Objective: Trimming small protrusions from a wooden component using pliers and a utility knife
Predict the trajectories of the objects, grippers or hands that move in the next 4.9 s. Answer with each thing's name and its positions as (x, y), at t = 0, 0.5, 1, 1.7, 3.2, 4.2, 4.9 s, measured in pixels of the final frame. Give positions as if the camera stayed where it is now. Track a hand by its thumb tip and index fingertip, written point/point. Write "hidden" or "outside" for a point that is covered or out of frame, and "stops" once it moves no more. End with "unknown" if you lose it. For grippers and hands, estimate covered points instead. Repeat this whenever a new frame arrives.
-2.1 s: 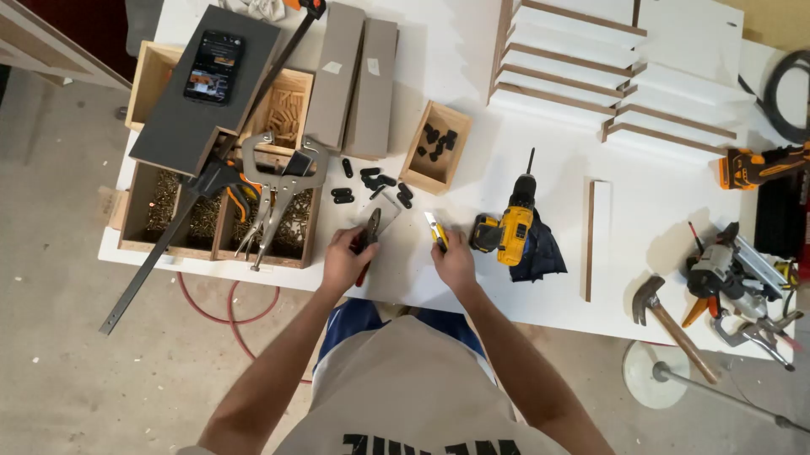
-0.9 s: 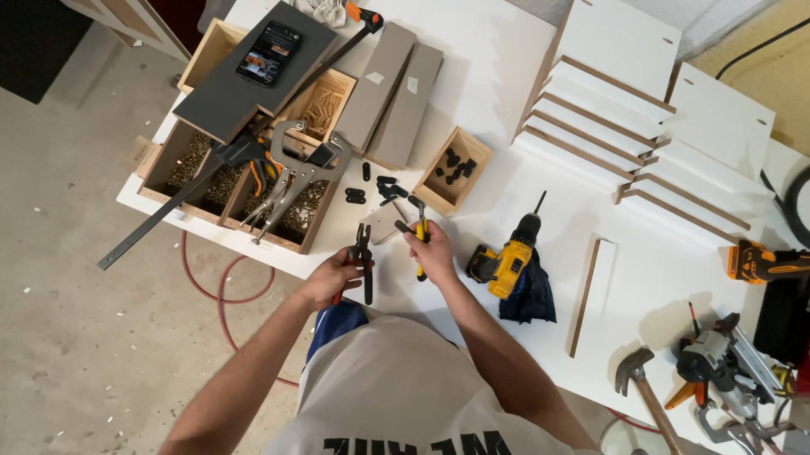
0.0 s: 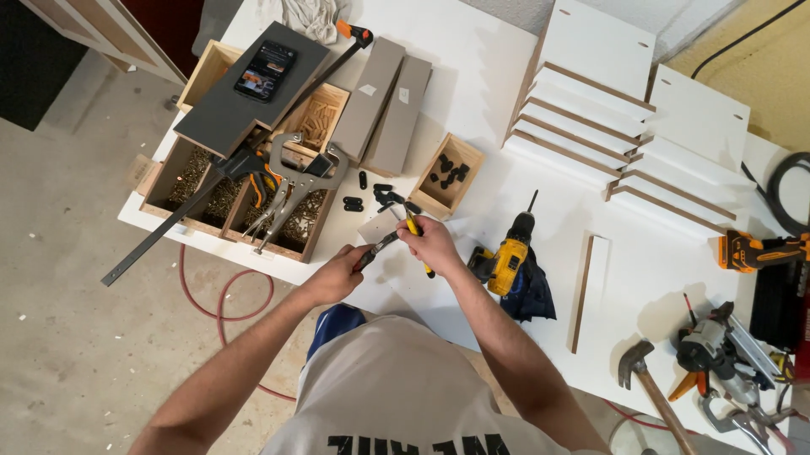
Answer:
red and black pliers: (368, 255) (358, 243) (355, 255) (355, 257) (359, 260) stops
yellow utility knife: (414, 229) (415, 225) (401, 231) (397, 256) (390, 260) stops
small black plastic connector: (392, 236) (381, 229) (378, 242) stops
left hand: (360, 274)/(372, 246) (359, 260)/(342, 244) (362, 271)/(339, 251) (363, 273)/(342, 252) (365, 277)/(345, 257) stops
right hand: (399, 233)/(398, 230) (403, 229)/(410, 231) (388, 239)/(398, 232) (391, 260)/(403, 269) (386, 269)/(396, 260) stops

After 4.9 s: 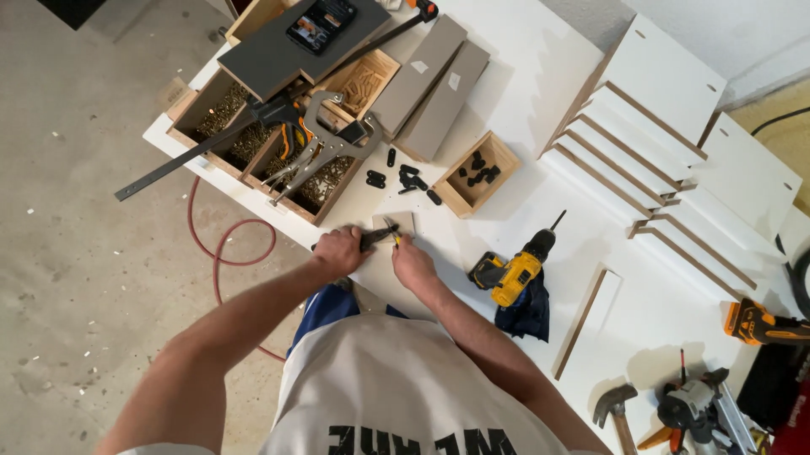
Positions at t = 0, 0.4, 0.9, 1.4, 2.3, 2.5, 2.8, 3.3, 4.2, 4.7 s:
red and black pliers: (367, 239) (368, 239) (367, 239) (368, 239) (366, 249) (368, 246) (366, 244) (367, 246) (362, 244) (372, 256)
yellow utility knife: (397, 239) (397, 242) (396, 241) (397, 242) (396, 253) (397, 251) (395, 250) (395, 250) (394, 251) (427, 252)
left hand: (374, 252)/(356, 235) (374, 254)/(357, 236) (371, 254)/(356, 235) (372, 256)/(358, 234) (370, 264)/(353, 243) (373, 265)/(357, 241) (375, 259)/(356, 242) (373, 260)/(357, 241) (373, 256)/(355, 238) (373, 277)/(379, 268)
right hand: (395, 247)/(407, 239) (396, 249)/(408, 241) (395, 251)/(405, 245) (396, 252)/(407, 244) (395, 262)/(405, 255) (394, 260)/(403, 256) (393, 258)/(402, 255) (393, 259)/(401, 256) (392, 259)/(401, 257) (414, 243)/(415, 238)

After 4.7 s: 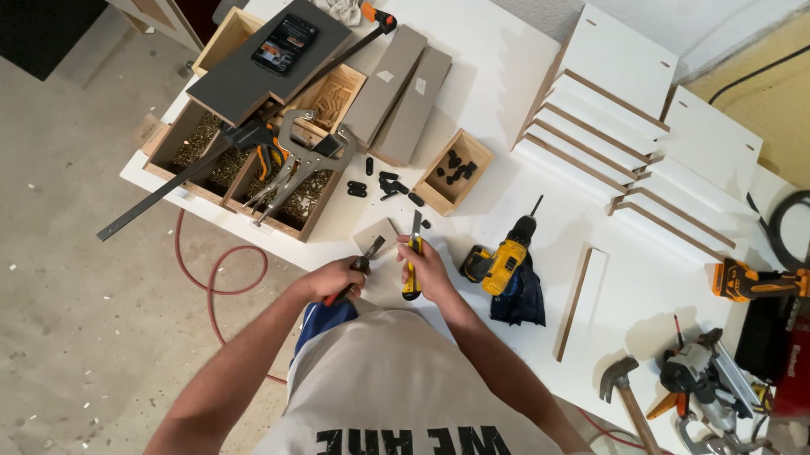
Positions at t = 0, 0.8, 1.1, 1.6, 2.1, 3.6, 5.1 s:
red and black pliers: (361, 264) (355, 253) (345, 255) (333, 260) (334, 260) (350, 256) (353, 256)
yellow utility knife: (414, 253) (434, 227) (423, 218) (409, 202) (416, 219) (396, 236) (383, 257)
small black plastic connector: (380, 240) (364, 229) hidden hidden hidden hidden hidden
small black plastic connector: hidden hidden (386, 195) (386, 195) (405, 217) (375, 243) (381, 245)
left hand: (365, 284)/(370, 275) (355, 277)/(366, 265) (347, 277)/(356, 267) (336, 279)/(343, 271) (338, 276)/(345, 271) (338, 265)/(334, 259) (338, 262)/(336, 257)
right hand: (400, 246)/(400, 241) (422, 228)/(438, 216) (417, 223)/(427, 216) (409, 211)/(415, 199) (404, 222)/(412, 222) (383, 243)/(397, 236) (382, 267)/(392, 263)

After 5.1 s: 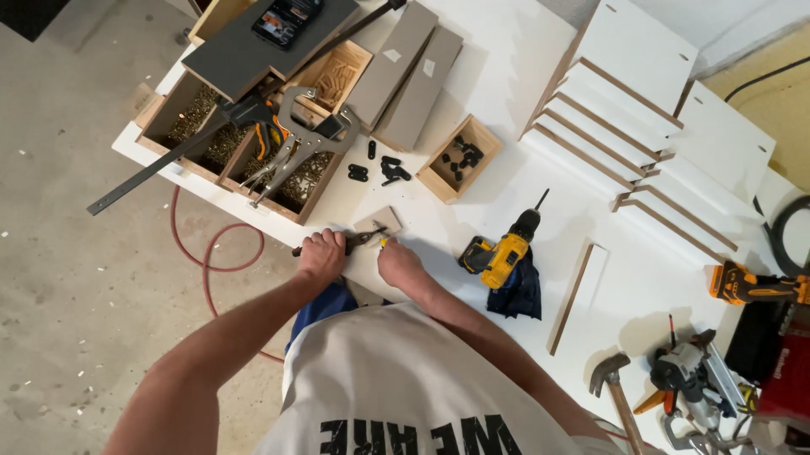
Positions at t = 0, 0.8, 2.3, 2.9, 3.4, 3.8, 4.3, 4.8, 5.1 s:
red and black pliers: (352, 240) (353, 243) (357, 250) (357, 252) (357, 250) (350, 252) (355, 249) (421, 192) (368, 222)
yellow utility knife: (382, 243) (384, 244) (389, 252) (388, 251) (388, 251) (404, 244) (408, 209) (452, 243) (428, 225)
small black plastic connector: (381, 230) (382, 229) (386, 237) (386, 236) (385, 236) (373, 239) (372, 224) (444, 161) hidden
left hand: (337, 246)/(334, 240) (339, 252)/(338, 244) (343, 260)/(340, 253) (344, 262)/(341, 254) (348, 265)/(340, 254) (339, 266)/(336, 252) (359, 270)/(360, 259) (427, 193)/(428, 193) (372, 236)/(372, 232)
right hand: (381, 252)/(391, 249) (385, 252)/(394, 248) (386, 260)/(396, 258) (386, 259)/(396, 256) (386, 258)/(395, 257) (391, 250)/(404, 245) (402, 215)/(412, 215) (443, 239)/(440, 240) (416, 223)/(423, 229)

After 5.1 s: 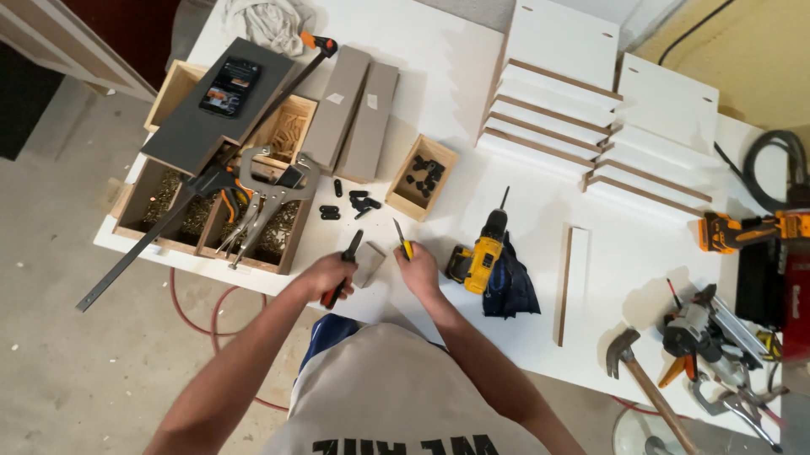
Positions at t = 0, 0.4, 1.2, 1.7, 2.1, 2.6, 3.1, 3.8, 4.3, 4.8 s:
red and black pliers: (347, 259) (302, 314) (328, 275) (338, 279) (341, 280) stops
yellow utility knife: (406, 248) (364, 214) (389, 255) (379, 255) (378, 257) (377, 258) (377, 259) (372, 285) stops
small black plastic connector: hidden (360, 219) (377, 257) (361, 262) (363, 266) stops
left hand: (353, 271)/(354, 267) (311, 330)/(313, 323) (335, 289)/(336, 278) (331, 299)/(326, 270) (327, 293)/(329, 272) (327, 294)/(331, 273) (337, 301)/(324, 283) (328, 295)/(324, 289) (328, 293)/(324, 290) (334, 296)/(331, 292)
right hand: (394, 248)/(404, 253) (365, 219)/(365, 207) (380, 261)/(384, 257) (364, 266)/(362, 258) (366, 269)/(362, 262) (366, 269)/(362, 263) (367, 271)/(363, 265) (366, 292)/(376, 285) (367, 291)/(377, 288) (370, 287)/(382, 282)

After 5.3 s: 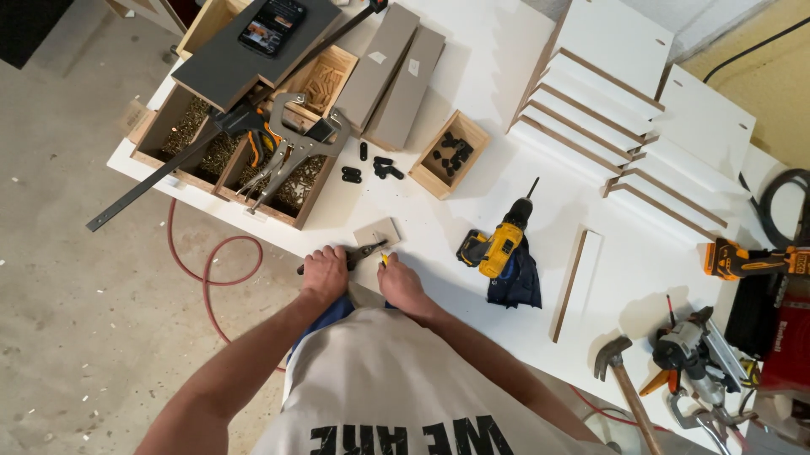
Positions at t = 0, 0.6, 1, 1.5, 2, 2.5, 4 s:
red and black pliers: (354, 255) (356, 250) (354, 256) (356, 257) (356, 255) (357, 257) (366, 237)
yellow utility knife: (385, 259) (386, 255) (384, 259) (384, 258) (384, 257) (386, 257) (448, 196)
small black plastic connector: (381, 243) (383, 240) (382, 244) (382, 244) (382, 243) (382, 246) (383, 207)
left hand: (339, 263)/(335, 259) (339, 258)/(335, 255) (339, 259)/(335, 258) (346, 269)/(342, 265) (342, 264)/(338, 253) (341, 263)/(338, 260) (368, 264)/(380, 254)
right hand: (381, 268)/(394, 260) (382, 266)/(395, 259) (380, 270)/(391, 259) (382, 265)/(394, 256) (383, 264)/(395, 255) (381, 267)/(393, 256) (434, 197)/(442, 199)

